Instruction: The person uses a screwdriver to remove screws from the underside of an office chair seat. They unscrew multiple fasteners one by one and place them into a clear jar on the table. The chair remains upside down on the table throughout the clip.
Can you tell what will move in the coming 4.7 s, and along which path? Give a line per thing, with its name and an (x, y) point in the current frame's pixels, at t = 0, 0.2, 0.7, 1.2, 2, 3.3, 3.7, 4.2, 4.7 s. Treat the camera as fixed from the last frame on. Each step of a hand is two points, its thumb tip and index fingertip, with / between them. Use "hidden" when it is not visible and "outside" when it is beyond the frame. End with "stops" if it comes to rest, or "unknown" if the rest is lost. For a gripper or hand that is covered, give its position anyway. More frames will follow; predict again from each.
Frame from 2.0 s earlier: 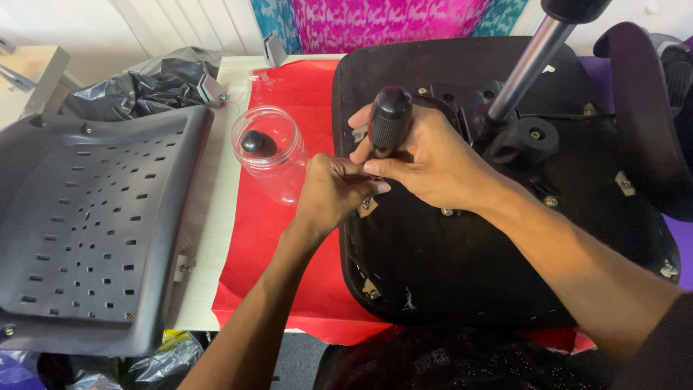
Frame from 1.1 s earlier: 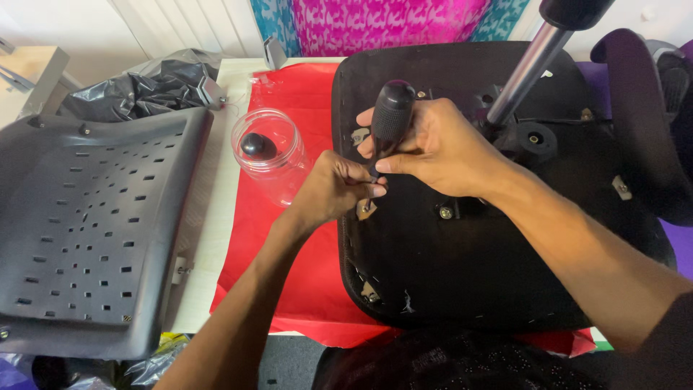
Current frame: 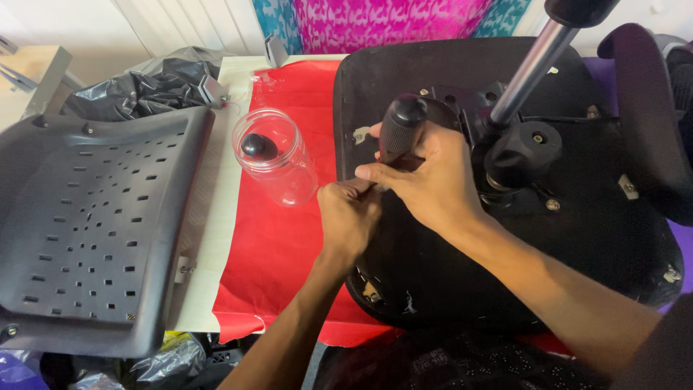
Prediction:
black-handled screwdriver: (397, 139) (392, 142) (382, 133) (386, 140) (392, 130) (389, 132) (384, 133) (388, 129) (389, 129)
right hand: (363, 171)/(372, 137) (370, 178)/(376, 144) (366, 172)/(366, 126) (373, 177)/(356, 143) (380, 171)/(373, 136) (371, 176)/(371, 134) (374, 171)/(367, 139) (372, 173)/(370, 126) (374, 169)/(360, 133)

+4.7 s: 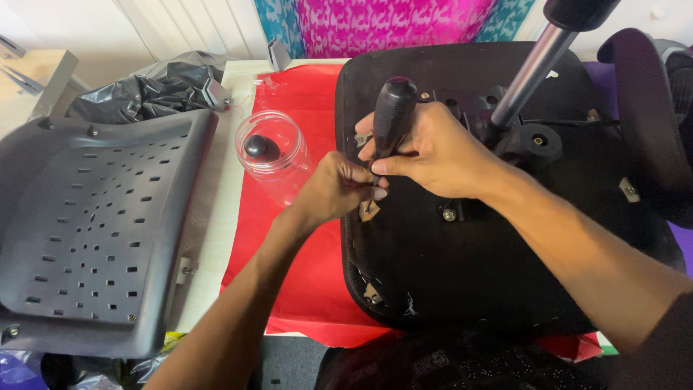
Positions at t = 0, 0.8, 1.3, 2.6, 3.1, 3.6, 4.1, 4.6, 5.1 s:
black-handled screwdriver: (390, 129) (389, 132) (398, 134) (396, 127) (392, 130) (380, 137) (382, 147) (388, 126) (389, 129)
left hand: (380, 193)/(384, 190) (386, 194)/(387, 189) (383, 196)/(386, 196) (382, 191)/(368, 198) (381, 191)/(384, 193) (381, 196)/(384, 193) (381, 193)/(382, 195) (389, 181)/(392, 175) (382, 183)/(388, 176)
right hand: (375, 167)/(361, 132) (378, 177)/(366, 144) (373, 182)/(367, 143) (363, 169)/(384, 134) (363, 172)/(378, 142) (375, 174)/(355, 137) (358, 182)/(364, 150) (365, 161)/(369, 125) (368, 165)/(372, 127)

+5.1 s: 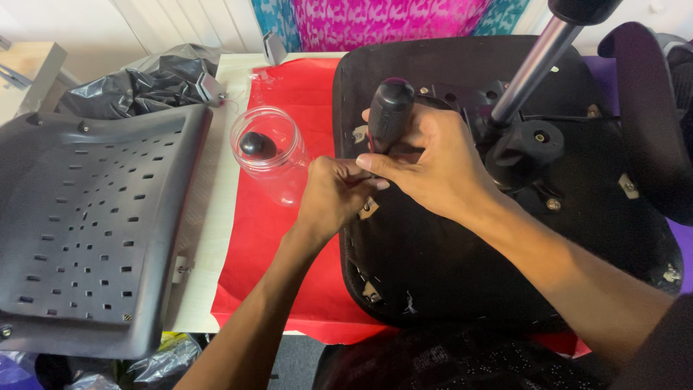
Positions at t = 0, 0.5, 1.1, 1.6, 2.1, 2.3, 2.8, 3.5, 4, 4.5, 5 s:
black-handled screwdriver: (387, 127) (385, 128) (400, 120) (403, 126) (397, 130) (405, 110) (405, 122) (403, 116) (402, 119) (396, 121) (400, 93)
left hand: (380, 182)/(386, 175) (386, 188)/(387, 178) (386, 186)/(385, 179) (379, 181)/(383, 170) (381, 185)/(380, 180) (386, 175)/(389, 168) (382, 184)/(396, 177) (384, 187)/(389, 179) (377, 190)/(394, 181) (383, 186)/(389, 183) (387, 168)/(388, 164)
right hand: (366, 164)/(370, 125) (377, 170)/(354, 122) (384, 166)/(373, 130) (367, 169)/(386, 141) (372, 171)/(381, 144) (375, 158)/(390, 124) (368, 166)/(402, 139) (373, 164)/(390, 131) (369, 167)/(395, 140) (382, 166)/(371, 130) (383, 140)/(384, 102)

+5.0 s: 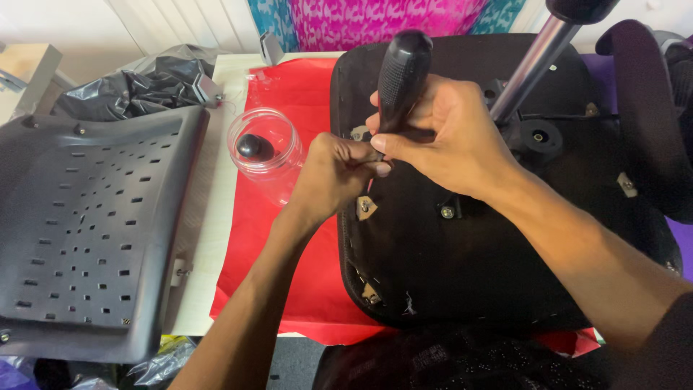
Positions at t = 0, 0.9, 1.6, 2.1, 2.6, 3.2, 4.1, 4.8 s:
black-handled screwdriver: (396, 95) (371, 127) (386, 129) (372, 126) (383, 150) (429, 115) (397, 102) (388, 122)
left hand: (384, 170)/(386, 167) (377, 189)/(379, 185) (381, 187)/(384, 181) (372, 183)/(377, 182) (381, 200)/(376, 207) (361, 208)/(365, 203) (383, 188)/(389, 180) (377, 186)/(380, 186)
right hand: (380, 143)/(380, 105) (368, 173)/(350, 130) (369, 170)/(361, 132) (362, 175)/(365, 141) (372, 186)/(364, 148) (401, 134)/(411, 118) (377, 140)/(388, 107) (371, 159)/(382, 127)

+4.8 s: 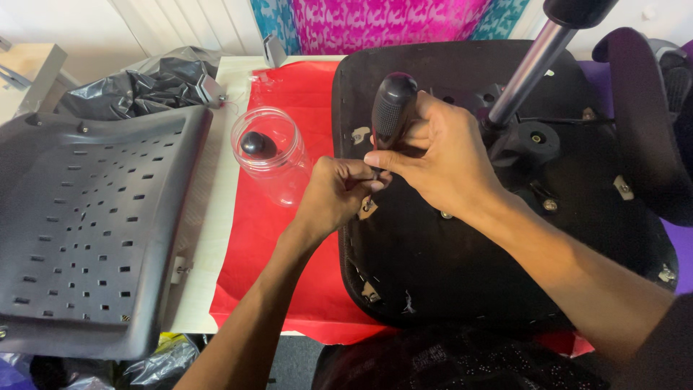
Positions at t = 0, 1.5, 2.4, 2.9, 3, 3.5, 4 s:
black-handled screwdriver: (389, 122) (399, 132) (401, 130) (393, 136) (388, 127) (399, 148) (397, 112)
left hand: (377, 186)/(380, 186) (384, 194)/(381, 196) (379, 187)/(386, 183) (386, 193)/(385, 192) (383, 188)/(378, 197) (381, 192)/(366, 200) (387, 182)/(387, 176)
right hand: (372, 158)/(382, 126) (379, 175)/(365, 134) (366, 171)/(381, 136) (359, 183)/(361, 140) (368, 172)/(378, 147) (385, 184)/(378, 153) (375, 156)/(383, 122)

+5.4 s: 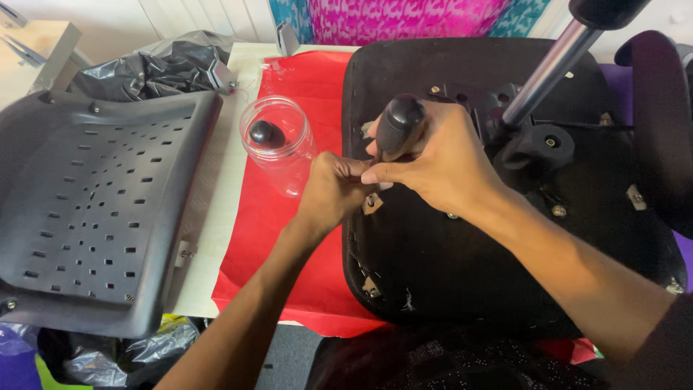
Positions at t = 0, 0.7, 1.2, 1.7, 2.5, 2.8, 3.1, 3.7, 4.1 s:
black-handled screwdriver: (394, 135) (378, 116) (378, 120) (388, 135) (384, 120) (388, 115) (391, 112) (390, 114) (391, 119)
left hand: (382, 186)/(385, 184) (385, 172)/(382, 171) (384, 176)/(385, 171) (387, 192)/(387, 191) (388, 179)/(390, 181) (383, 179)/(393, 178) (381, 184)/(394, 179) (368, 181)/(392, 171) (379, 180)/(390, 175)
right hand: (368, 176)/(373, 135) (373, 156)/(377, 137) (371, 161)/(375, 140) (389, 171)/(365, 135) (374, 164)/(378, 132) (369, 163)/(381, 125) (368, 160)/(382, 120) (366, 159)/(384, 124) (368, 165)/(376, 128)

